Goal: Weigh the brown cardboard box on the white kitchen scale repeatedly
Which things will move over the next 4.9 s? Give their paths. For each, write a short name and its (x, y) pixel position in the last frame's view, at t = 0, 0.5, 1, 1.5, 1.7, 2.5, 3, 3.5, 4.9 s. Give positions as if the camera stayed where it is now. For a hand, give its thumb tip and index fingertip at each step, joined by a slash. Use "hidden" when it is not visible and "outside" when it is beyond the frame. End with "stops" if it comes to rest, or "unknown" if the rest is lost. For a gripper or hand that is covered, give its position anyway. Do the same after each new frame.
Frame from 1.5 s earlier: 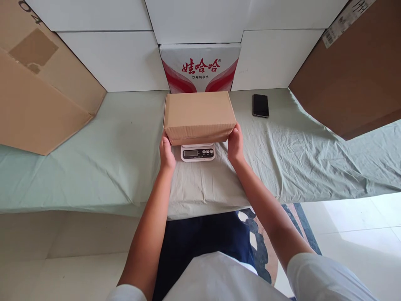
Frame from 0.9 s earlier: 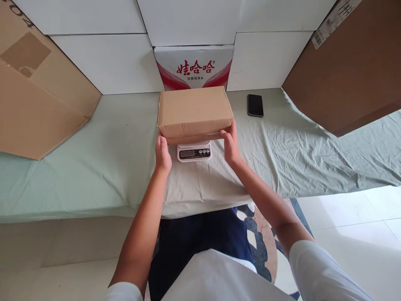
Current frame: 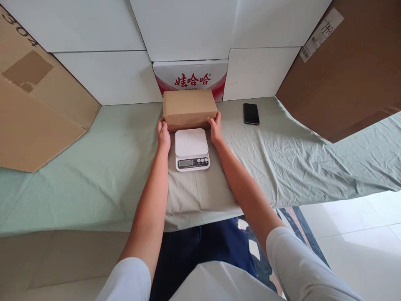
small brown cardboard box: (190, 110) (188, 110) (189, 110) (189, 110) (189, 109) (187, 102) (192, 125) (191, 128) (191, 128)
left hand: (164, 118)/(167, 117) (137, 119)/(141, 113) (155, 116)/(167, 113) (152, 117)/(162, 113) (155, 117)/(164, 113) unknown
right hand: (208, 116)/(211, 108) (240, 112)/(242, 106) unknown

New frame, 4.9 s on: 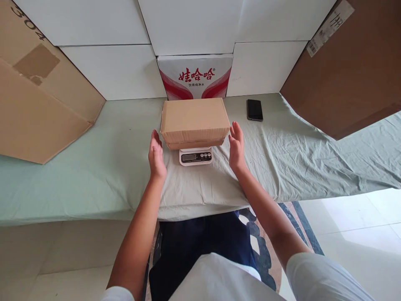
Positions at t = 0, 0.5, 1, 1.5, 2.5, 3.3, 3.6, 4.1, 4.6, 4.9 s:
small brown cardboard box: (195, 123) (195, 123) (195, 123) (195, 123) (195, 123) (195, 107) (193, 95) (193, 104) stops
left hand: (154, 146)/(154, 130) (154, 146)/(155, 129) (157, 145)/(159, 130) (159, 145)/(162, 130) (161, 147)/(164, 131) (159, 128)/(168, 121) (162, 109)/(171, 109) (164, 112)/(172, 107) (160, 110)/(167, 107) (141, 112)/(151, 106)
right hand: (230, 137)/(234, 123) (228, 138)/(229, 123) (227, 138)/(223, 126) (225, 137)/(221, 129) (226, 140)/(226, 124) (222, 121)/(223, 109) (216, 104)/(218, 95) (212, 107)/(214, 104) (218, 105)/(221, 101) (250, 103)/(249, 100)

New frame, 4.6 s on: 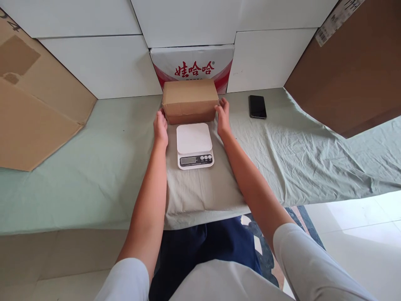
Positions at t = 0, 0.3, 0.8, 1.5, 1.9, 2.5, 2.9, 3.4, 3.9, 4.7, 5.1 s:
small brown cardboard box: (190, 102) (190, 102) (190, 102) (190, 99) (194, 106) (194, 121) stops
left hand: (154, 109)/(163, 105) (134, 112)/(146, 105) (138, 111)/(150, 106) (162, 109)/(171, 107) (159, 142)/(163, 130) (162, 153)/(163, 139) (141, 147)/(139, 129) (144, 147)/(144, 131) (148, 147)/(147, 131) (155, 150)/(155, 132) (160, 150)/(161, 132)
right hand: (219, 102)/(222, 98) (253, 99)/(252, 95) (229, 102)/(229, 99) (210, 104)/(210, 95) (223, 134)/(224, 110) (220, 145)/(220, 125) (238, 136)/(246, 115) (235, 136)/(239, 118) (230, 138)/(228, 122) (226, 140)/(223, 126) (225, 140)/(221, 124)

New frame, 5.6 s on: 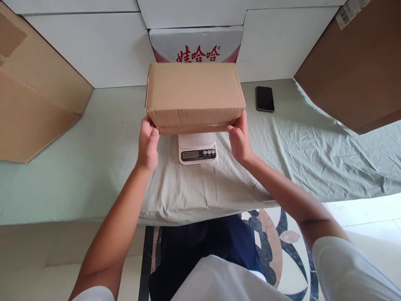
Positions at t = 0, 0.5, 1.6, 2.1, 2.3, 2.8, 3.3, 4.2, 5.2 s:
small brown cardboard box: (195, 98) (193, 88) (192, 90) (192, 90) (192, 90) (195, 75) (193, 111) (195, 113) (195, 114)
right hand: (227, 125)/(229, 103) (216, 90)/(218, 82) (238, 91)/(237, 85) (220, 93)/(214, 90) (217, 94)/(213, 89) (225, 93)/(225, 76) (223, 139)/(225, 116) (225, 137)/(226, 115) (242, 127)/(243, 109)

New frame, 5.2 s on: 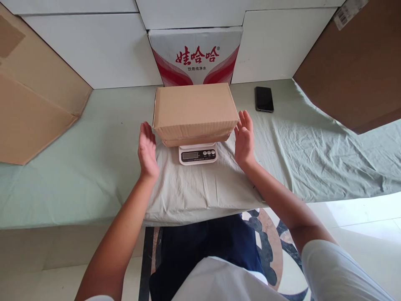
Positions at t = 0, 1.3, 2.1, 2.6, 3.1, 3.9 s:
small brown cardboard box: (195, 115) (195, 115) (195, 115) (195, 115) (195, 115) (195, 105)
left hand: (137, 145)/(144, 123) (140, 144)/(149, 121) (144, 143)/(156, 123) (148, 144)/(160, 125) (149, 146)/(160, 124) (153, 139)/(163, 116)
right hand: (241, 127)/(243, 109) (240, 127)/(237, 113) (239, 127)/(233, 114) (233, 129)/(229, 115) (233, 131)/(229, 113) (231, 123)/(228, 103)

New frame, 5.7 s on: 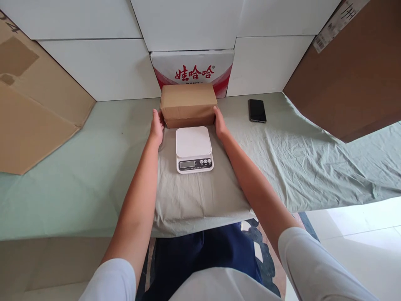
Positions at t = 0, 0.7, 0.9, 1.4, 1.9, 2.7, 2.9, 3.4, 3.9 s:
small brown cardboard box: (189, 105) (185, 97) (180, 93) (193, 124) stops
left hand: (151, 108)/(167, 107) (147, 104)/(162, 101) (135, 107)/(155, 101) (148, 148)/(167, 135) (149, 149)/(168, 135) (149, 148)/(169, 135) (145, 148)/(163, 132) (120, 149)/(141, 129) unknown
right hand: (215, 105)/(207, 102) (213, 101)/(208, 90) (214, 100)/(206, 85) (228, 136)/(219, 121) (226, 137)/(219, 122) (225, 139)/(219, 124) (227, 138)/(221, 122) (241, 134)/(237, 117) (235, 135)/(231, 120)

